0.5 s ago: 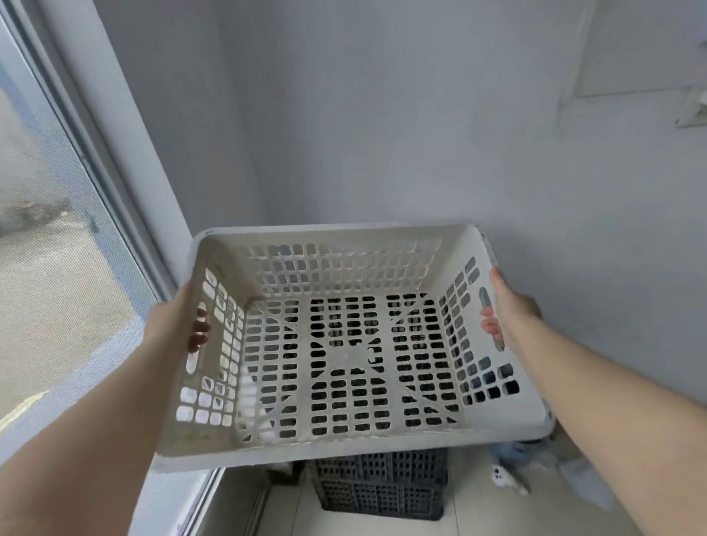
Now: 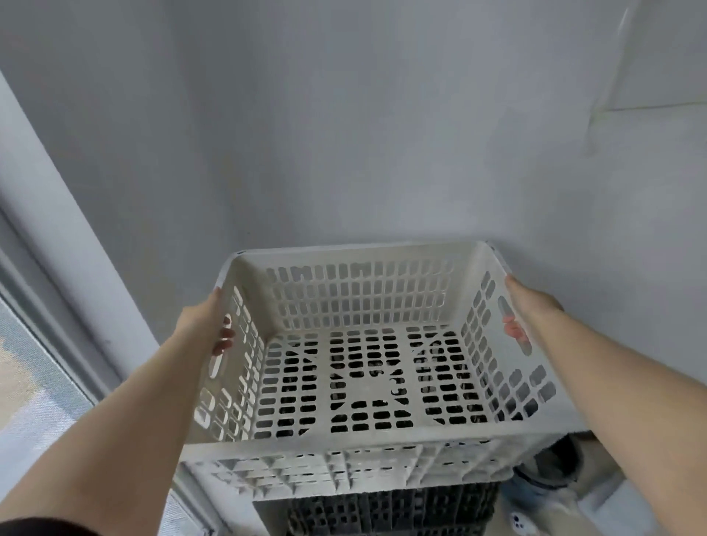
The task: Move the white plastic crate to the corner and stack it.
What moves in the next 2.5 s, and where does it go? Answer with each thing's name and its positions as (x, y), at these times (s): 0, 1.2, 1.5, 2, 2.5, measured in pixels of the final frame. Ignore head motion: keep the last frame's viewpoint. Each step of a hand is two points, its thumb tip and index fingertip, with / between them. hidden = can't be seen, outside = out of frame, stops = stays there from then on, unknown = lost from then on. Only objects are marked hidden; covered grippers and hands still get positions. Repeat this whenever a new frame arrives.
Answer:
white plastic crate: (373, 365) (378, 347) (375, 342) (381, 341) (380, 342)
left hand: (220, 290)/(227, 322) (267, 285)/(253, 299) (302, 293)/(279, 280) (345, 356)/(324, 345) (350, 355)/(329, 360)
right hand: (509, 277)/(508, 312) (473, 273)/(496, 283) (406, 302)/(418, 277) (395, 350)/(422, 359) (404, 357)/(433, 360)

